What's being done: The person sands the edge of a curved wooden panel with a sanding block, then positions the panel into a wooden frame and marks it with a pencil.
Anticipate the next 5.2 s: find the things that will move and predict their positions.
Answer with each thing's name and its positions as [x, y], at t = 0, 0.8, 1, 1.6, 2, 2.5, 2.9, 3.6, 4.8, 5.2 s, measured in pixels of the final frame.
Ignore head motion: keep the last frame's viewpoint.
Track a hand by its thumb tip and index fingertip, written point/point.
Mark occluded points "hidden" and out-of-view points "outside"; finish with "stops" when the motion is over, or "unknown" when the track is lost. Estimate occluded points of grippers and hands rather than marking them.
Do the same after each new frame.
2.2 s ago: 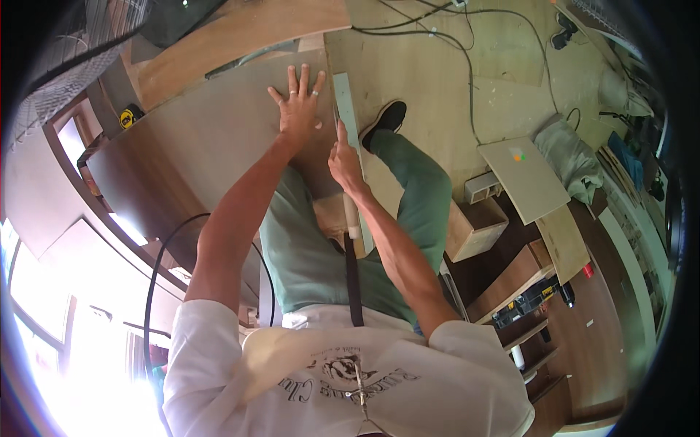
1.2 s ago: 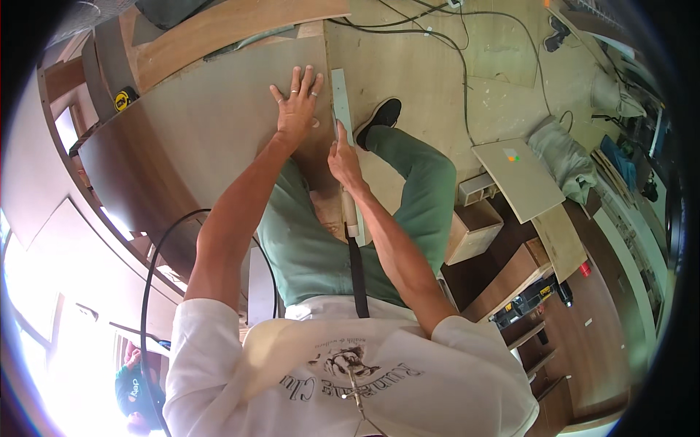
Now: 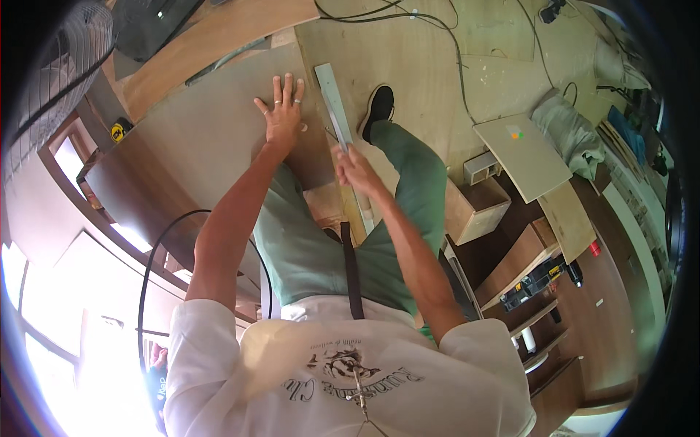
metal file with wooden handle: [350, 164] [332, 175] [331, 180] [334, 180] [337, 178] [335, 186] [341, 188] stops
right hand: [337, 155]/[334, 152] [326, 168]/[334, 137] [325, 171]/[332, 139] [327, 173]/[336, 146] [330, 174]/[337, 151] [329, 177]/[331, 159] [335, 174]/[338, 157] [331, 175]/[335, 159] [335, 183]/[335, 178] [332, 182]/[335, 177]

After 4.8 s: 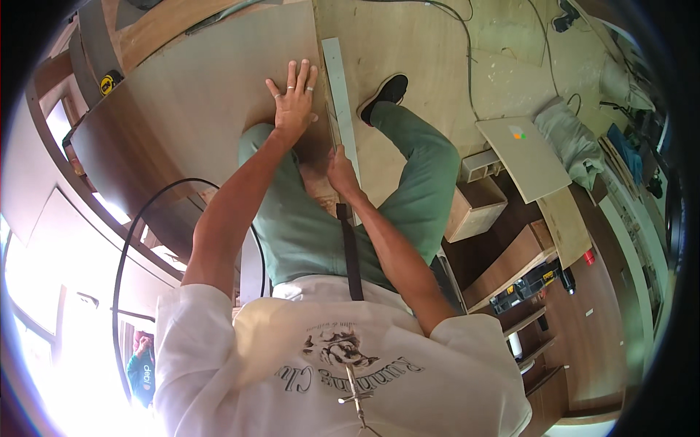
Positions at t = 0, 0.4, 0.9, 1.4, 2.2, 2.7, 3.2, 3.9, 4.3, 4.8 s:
metal file with wooden handle: [339, 167] [335, 169] [339, 175] [337, 174] [337, 177] [336, 178] [342, 182] [341, 151] [335, 169] [337, 166]
right hand: [332, 157]/[333, 152] [329, 156]/[333, 152] [333, 161]/[335, 159] [332, 162]/[334, 159] [333, 166]/[335, 164] [332, 170]/[335, 167] [336, 170]/[339, 170] [332, 140]/[339, 127] [331, 158]/[336, 144] [330, 157]/[335, 153]

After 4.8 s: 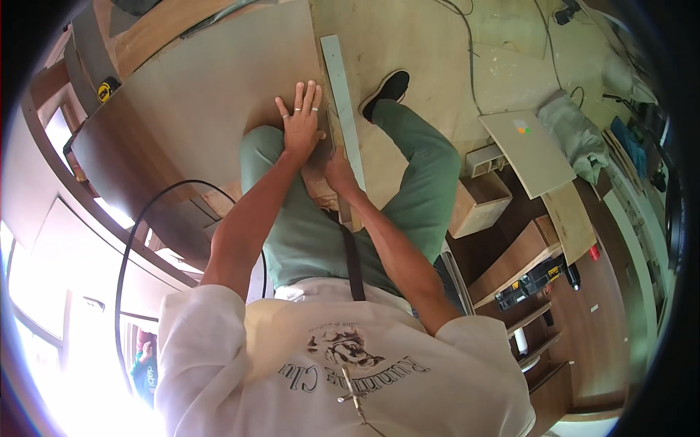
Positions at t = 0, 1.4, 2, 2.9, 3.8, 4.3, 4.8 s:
metal file with wooden handle: [337, 166] [341, 158] [332, 161] [344, 171] [337, 180] [340, 180] [337, 187]
right hand: [329, 157]/[334, 152] [329, 142]/[339, 121] [325, 151]/[328, 141] [337, 160]/[341, 158] [333, 172]/[335, 164] [335, 170]/[337, 165] [332, 179]/[334, 172]

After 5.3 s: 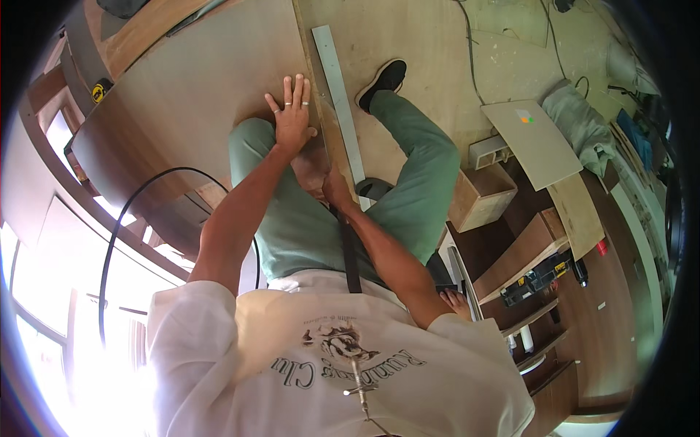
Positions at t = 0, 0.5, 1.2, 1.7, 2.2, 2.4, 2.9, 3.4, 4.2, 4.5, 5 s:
right hand: [328, 174]/[330, 159] [327, 172]/[328, 165] [326, 179]/[328, 175] [327, 181]/[329, 176] [333, 168]/[338, 165] [330, 173]/[335, 169] [324, 173]/[329, 169] [325, 179]/[332, 177] [324, 186]/[330, 180] [323, 187]/[328, 180] [328, 180]/[331, 176]

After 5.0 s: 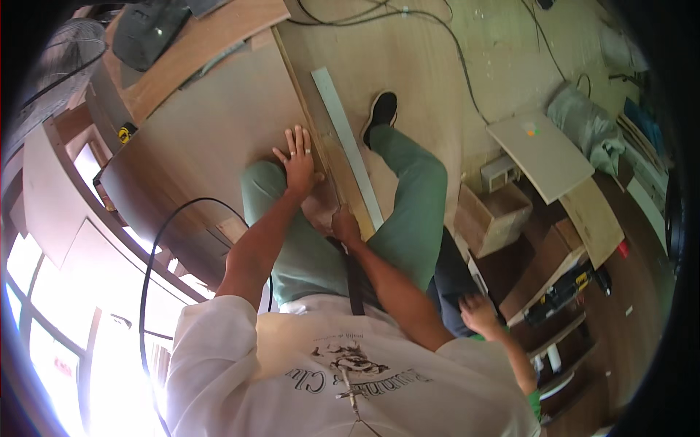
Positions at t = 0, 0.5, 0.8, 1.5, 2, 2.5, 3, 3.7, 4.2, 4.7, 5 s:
metal file with wooden handle: [342, 216] [388, 142] [412, 127] [416, 81] [228, 13] [145, 79] [160, 39] stops
gray sanding block: hidden outside outside outside outside outside outside [327, 41] [396, 140] [368, 167] [353, 122]
large brown wooden panel: [202, 131] [202, 131] [202, 131] [202, 131] [238, 144] [232, 148] [242, 147] [243, 144] [243, 144] [233, 143] [232, 144]
left hand: [324, 176]/[306, 129] [327, 159]/[306, 122] [303, 131]/[283, 119] [288, 220]/[278, 217] [317, 181]/[315, 187] [321, 182]/[323, 184] [328, 183]/[331, 185] [329, 170]/[325, 169] [374, 144]/[371, 135] [292, 162]/[253, 139] [296, 160]/[253, 135]
right hand: [339, 212]/[343, 208] [354, 120]/[353, 121] [378, 98]/[379, 101] [393, 71]/[385, 55] [249, 11]/[234, 4] [204, 41]/[184, 42] outside [313, 39]/[316, 29] [376, 141]/[371, 115] [354, 175]/[357, 172] [340, 142]/[342, 139]

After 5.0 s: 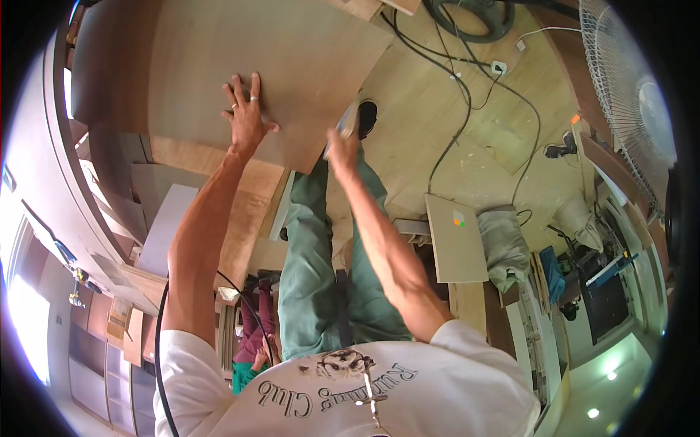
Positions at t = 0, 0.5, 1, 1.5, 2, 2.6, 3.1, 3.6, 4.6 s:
gray sanding block: [343, 129] [322, 155] [349, 107] [376, 53] [368, 79] [320, 165] [332, 134] outside outside
large brown wooden panel: [227, 68] [217, 72] [214, 68] [214, 69] [223, 65] [223, 64] [213, 72] [214, 67] [202, 109]
left hand: [272, 127]/[255, 76] [270, 130]/[252, 79] [269, 130]/[251, 79] [274, 127]/[257, 75] [271, 129]/[253, 78] [273, 129]/[257, 77] [267, 131]/[249, 80] [271, 130]/[253, 78] [153, 140]/[152, 138]
right hand: [323, 140]/[325, 138] [324, 138]/[331, 123] [350, 89]/[352, 89] [372, 65]/[371, 71] [352, 90]/[359, 89] [314, 153]/[325, 140] [332, 123]/[337, 110] outside [329, 190]/[324, 190]

